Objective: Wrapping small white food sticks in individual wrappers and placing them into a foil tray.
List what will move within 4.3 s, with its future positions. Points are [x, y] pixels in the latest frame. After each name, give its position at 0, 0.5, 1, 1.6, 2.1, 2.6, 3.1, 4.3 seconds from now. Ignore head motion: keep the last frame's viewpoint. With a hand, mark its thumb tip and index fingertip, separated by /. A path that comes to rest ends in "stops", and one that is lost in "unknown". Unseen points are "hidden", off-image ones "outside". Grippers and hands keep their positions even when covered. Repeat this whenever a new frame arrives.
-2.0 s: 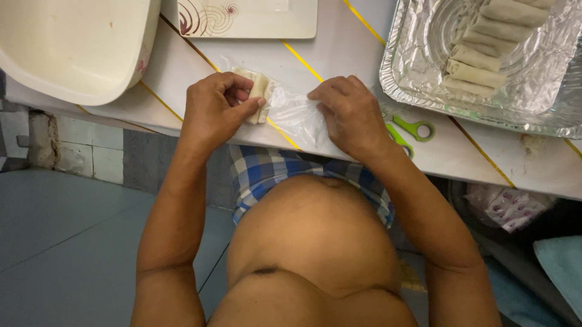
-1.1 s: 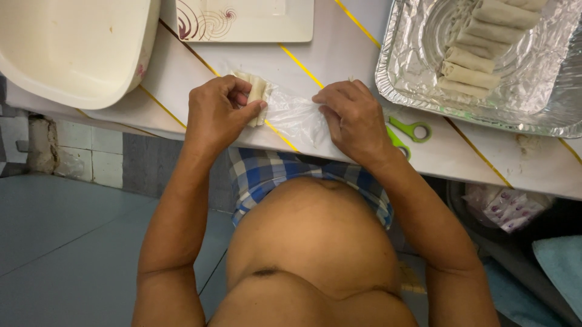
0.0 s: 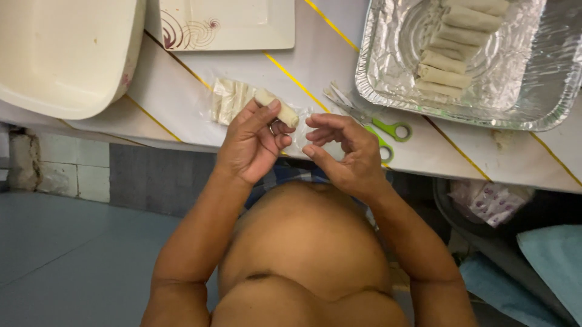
white spring roll: [276, 108] [293, 119] [297, 125] [301, 132] [305, 133] [307, 142] [298, 126] [292, 122]
green-handled scissors: [366, 121] [366, 121] [366, 121] [366, 121] [366, 121] [366, 121] [366, 121] [377, 134]
left hand: [276, 106]/[277, 103] [291, 119]/[292, 109] [303, 127]/[291, 113] [311, 138]/[300, 117] [317, 149]/[310, 119] [308, 151]/[319, 125] [309, 143]/[303, 123] [306, 134]/[295, 117]
right hand: [302, 147]/[310, 117] [310, 144]/[322, 114] [309, 144]/[321, 114] [311, 141]/[316, 123] [315, 139]/[317, 123] [318, 144]/[310, 135] [391, 153]/[401, 138] [395, 165]/[402, 139]

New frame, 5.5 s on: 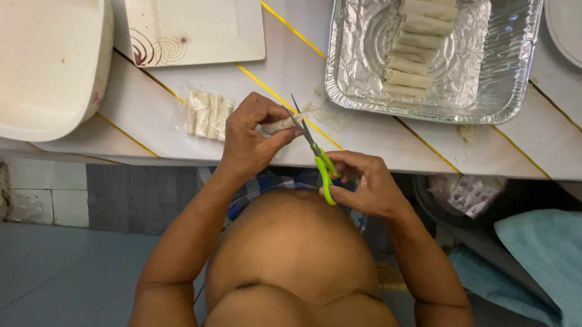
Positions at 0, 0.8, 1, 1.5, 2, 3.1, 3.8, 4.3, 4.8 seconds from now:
left hand: [300, 130]/[291, 117] [301, 133]/[292, 118] [301, 134]/[294, 117] [297, 135]/[288, 116] [296, 134]/[292, 118] [292, 128]/[295, 117] [290, 128]/[293, 117] [291, 130]/[294, 119] [278, 119]/[284, 116]
right hand: [326, 189]/[321, 156] [326, 190]/[320, 160] [328, 190]/[323, 161] [329, 194]/[327, 161] [322, 195]/[319, 163] [329, 192]/[326, 163] [320, 195]/[316, 168] [324, 191]/[317, 168] [325, 191]/[323, 164]

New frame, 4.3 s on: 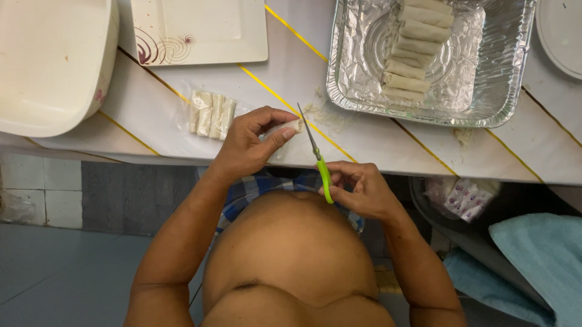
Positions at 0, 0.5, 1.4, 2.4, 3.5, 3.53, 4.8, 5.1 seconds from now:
white spring roll: [282, 130] [278, 127] [201, 108] [208, 114] [220, 107] [223, 108] [267, 116] [264, 110]
green-handled scissors: [317, 154] [322, 151] [332, 140] stops
left hand: [294, 129]/[297, 118] [282, 118]/[287, 116] [212, 104]/[195, 94] [235, 115]/[213, 107] [222, 95]/[225, 84] [222, 95]/[226, 86] [256, 108]/[261, 105] [258, 109]/[262, 101]
right hand: [325, 191]/[318, 168] [326, 191]/[324, 164] [338, 173]/[338, 150] [339, 176]/[338, 149] [342, 171]/[343, 144] [342, 167]/[346, 141] [355, 160]/[355, 140] [353, 167]/[355, 143]

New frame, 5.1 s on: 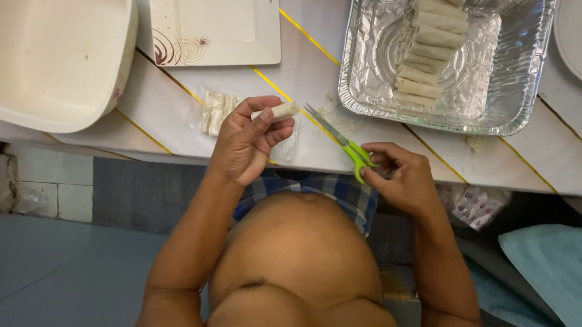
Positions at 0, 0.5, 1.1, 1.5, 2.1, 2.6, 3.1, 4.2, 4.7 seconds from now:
white spring roll: [276, 113] [279, 116] [283, 120] [284, 122] [286, 125] [288, 129] [288, 131] [287, 127] [288, 125]
green-handled scissors: [344, 143] [338, 153] [318, 155] [317, 155] [319, 155] [320, 158] [319, 158] [324, 160] [319, 161]
left hand: [270, 112]/[274, 104] [288, 124]/[284, 105] [294, 128]/[292, 111] [292, 129]/[293, 112] [293, 128]/[294, 115] [294, 129]/[299, 119] [293, 128]/[300, 123] [287, 123]/[295, 119] [292, 128]/[294, 114]
right hand: [362, 172]/[365, 147] [336, 195]/[338, 156] [316, 199]/[316, 161] [316, 198]/[314, 162] [317, 193]/[316, 165] [319, 201]/[317, 166] [318, 199]/[316, 168] [320, 201]/[317, 170] [318, 203]/[313, 173]

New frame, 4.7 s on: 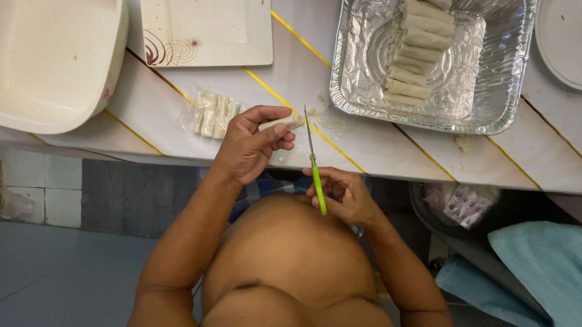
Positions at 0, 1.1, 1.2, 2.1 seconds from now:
left hand: [285, 128]/[287, 114] [291, 135]/[283, 116] stops

